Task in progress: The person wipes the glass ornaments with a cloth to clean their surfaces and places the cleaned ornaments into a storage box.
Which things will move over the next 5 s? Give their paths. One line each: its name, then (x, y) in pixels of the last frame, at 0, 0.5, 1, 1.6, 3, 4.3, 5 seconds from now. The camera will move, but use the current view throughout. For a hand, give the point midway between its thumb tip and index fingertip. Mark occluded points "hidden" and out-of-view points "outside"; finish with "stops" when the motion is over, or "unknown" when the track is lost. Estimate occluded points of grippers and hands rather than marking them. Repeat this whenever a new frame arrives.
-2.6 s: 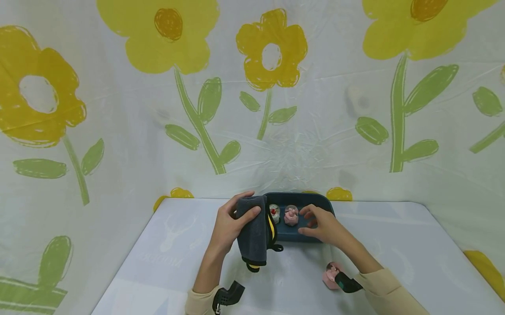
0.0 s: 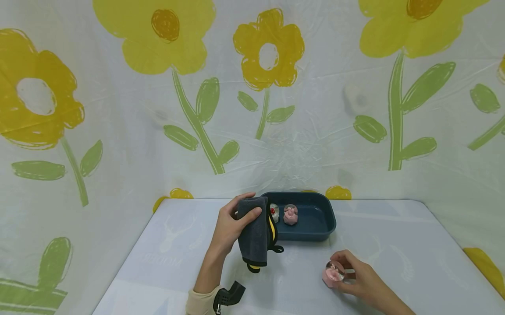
glass globe with pink faceted base: (333, 274) (333, 274) (333, 274) (331, 266) (311, 240) (303, 223) (304, 218)
right hand: (329, 272) (329, 274) (329, 273) (328, 265) (308, 238) (297, 218) (300, 216)

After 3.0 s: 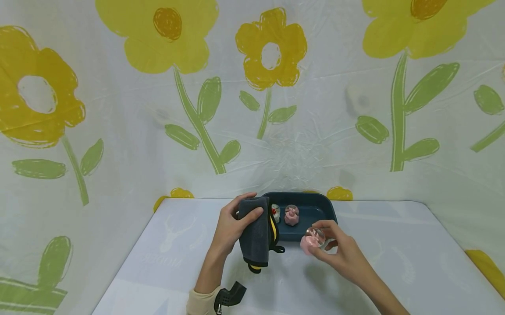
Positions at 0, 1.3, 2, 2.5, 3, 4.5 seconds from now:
glass globe with pink faceted base: (312, 241) (305, 224) (306, 219) (306, 216) (303, 215) (286, 228)
left hand: (257, 203) (258, 203) (258, 204) (259, 204) (261, 204) (270, 208)
right hand: (309, 239) (299, 219) (302, 217) (306, 216) (304, 218) (285, 235)

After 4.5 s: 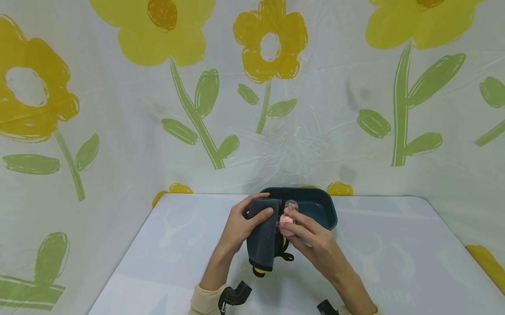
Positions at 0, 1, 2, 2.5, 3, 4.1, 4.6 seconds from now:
left hand: (269, 204) (272, 210) (273, 211) (272, 212) stops
right hand: (284, 232) (288, 223) (289, 223) (288, 234) (289, 233) (293, 222) (289, 232)

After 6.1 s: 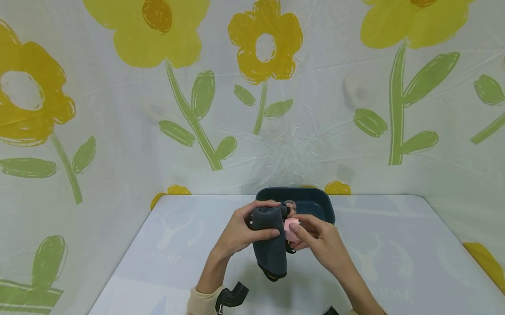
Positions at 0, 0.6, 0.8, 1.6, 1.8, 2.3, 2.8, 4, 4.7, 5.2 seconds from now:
right hand: (289, 224) (285, 228) (284, 232) (282, 233) (284, 228) (291, 224) (286, 228) (288, 225) (289, 224) (285, 231)

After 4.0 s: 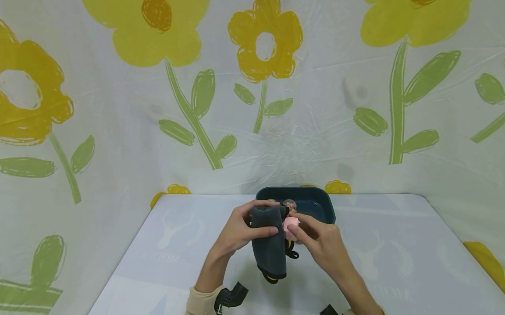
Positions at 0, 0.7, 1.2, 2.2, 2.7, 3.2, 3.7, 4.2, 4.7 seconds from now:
glass globe with pink faceted base: (290, 228) (291, 229) (286, 227) (290, 230) (291, 233) (287, 228) (289, 228) (296, 223) (299, 220)

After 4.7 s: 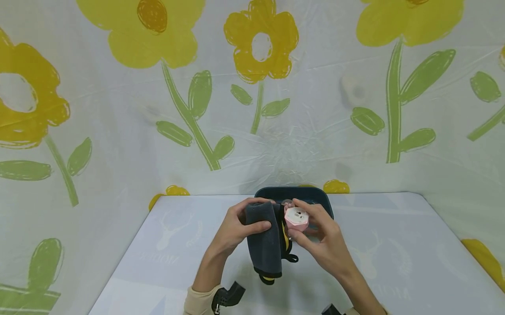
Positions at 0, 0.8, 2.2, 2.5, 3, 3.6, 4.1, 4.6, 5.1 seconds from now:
glass globe with pink faceted base: (296, 220) (292, 224) (288, 225) (289, 224) (290, 224) (287, 228) (283, 230) (283, 228) (287, 230)
right hand: (291, 219) (289, 225) (284, 226) (287, 225) (287, 225) (283, 228) (279, 237) (279, 232) (283, 227)

